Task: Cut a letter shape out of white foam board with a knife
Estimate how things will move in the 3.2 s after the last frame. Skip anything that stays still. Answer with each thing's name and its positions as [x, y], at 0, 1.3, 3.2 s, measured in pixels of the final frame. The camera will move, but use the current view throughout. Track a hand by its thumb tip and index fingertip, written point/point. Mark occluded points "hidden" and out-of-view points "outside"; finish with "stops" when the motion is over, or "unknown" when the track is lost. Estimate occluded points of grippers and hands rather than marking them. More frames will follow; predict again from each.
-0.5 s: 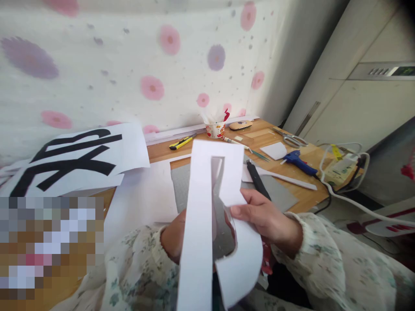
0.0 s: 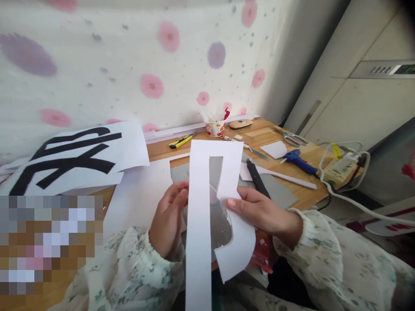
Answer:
white foam board letter shape: [215, 216] [222, 224] [236, 243]
left hand: [191, 189]/[195, 184] [182, 183]/[181, 188] [192, 191]/[197, 205]
right hand: [226, 201]/[218, 207] [221, 219]/[230, 214] [221, 215]/[206, 213]

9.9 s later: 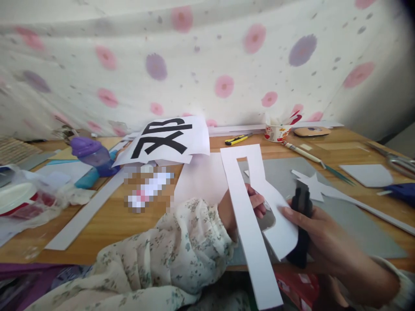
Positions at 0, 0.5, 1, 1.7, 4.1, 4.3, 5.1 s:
white foam board letter shape: [259, 212] [257, 201] [259, 192] [288, 212] [297, 223] stops
black utility knife: [300, 220] [298, 227] [287, 227] [280, 209] [283, 208] [283, 207] [286, 190]
left hand: [273, 196]/[260, 203] [270, 199]/[268, 207] [270, 199]/[285, 215] [263, 188]/[260, 202] [268, 196]/[269, 208] [267, 195]/[268, 206] [268, 196]/[266, 216]
right hand: [278, 208]/[277, 212] [278, 217]/[290, 236] [267, 213]/[274, 234] [288, 220]/[277, 209] [283, 217]/[271, 203] [282, 215]/[272, 202] [291, 206]/[284, 196]

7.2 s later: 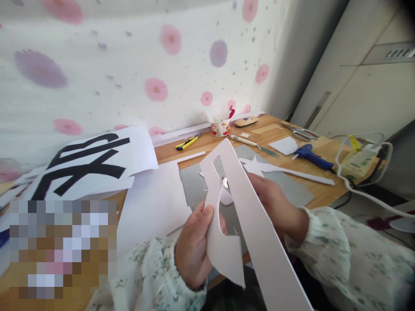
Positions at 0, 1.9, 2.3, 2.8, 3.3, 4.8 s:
white foam board letter shape: [240, 220] [234, 217] [237, 220] [236, 218] [171, 197] [260, 239]
black utility knife: hidden [224, 225] [228, 220] [226, 199] [240, 232] hidden
left hand: [212, 200]/[218, 220] [210, 197]/[217, 205] [212, 201]/[220, 206] [209, 199]/[213, 215] [204, 201]/[208, 208] [215, 218]/[208, 226]

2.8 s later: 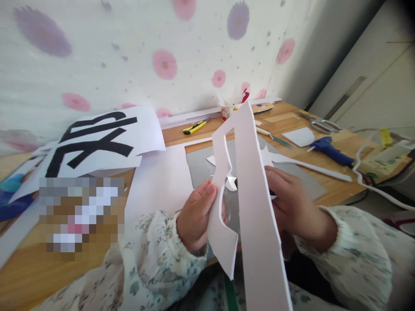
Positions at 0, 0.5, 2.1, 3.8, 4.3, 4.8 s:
white foam board letter shape: [245, 203] [178, 177] [271, 225] [273, 223] [264, 207] [225, 173]
black utility knife: [235, 184] [248, 217] hidden hidden hidden [241, 223]
left hand: [219, 181]/[220, 198] [212, 184]/[216, 191] [224, 201]/[215, 208] [222, 198]/[212, 207] [213, 191]/[210, 203] [200, 174]/[203, 190]
right hand: [247, 194]/[240, 183] [245, 206]/[231, 220] unknown

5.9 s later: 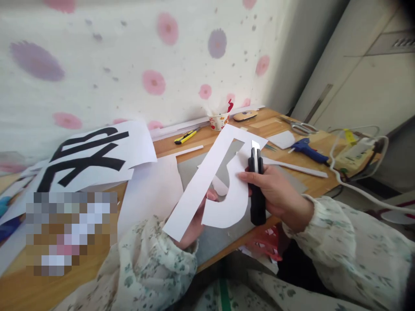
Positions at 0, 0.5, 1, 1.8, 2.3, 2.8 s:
white foam board letter shape: [217, 180] [220, 184] [209, 209] [213, 208] [222, 187] [209, 182]
black utility knife: [257, 186] [261, 187] [249, 202] [248, 198] [256, 182] [249, 187]
left hand: [205, 196]/[212, 197] [214, 201]/[212, 202] [208, 198]/[207, 195] [192, 179]/[209, 185] [202, 185]/[218, 190] [193, 183]/[207, 180]
right hand: [236, 175]/[247, 180] [240, 178]/[251, 182] [228, 199]/[236, 198] [226, 198]/[234, 194] [235, 178]/[241, 175] [230, 180]/[237, 180]

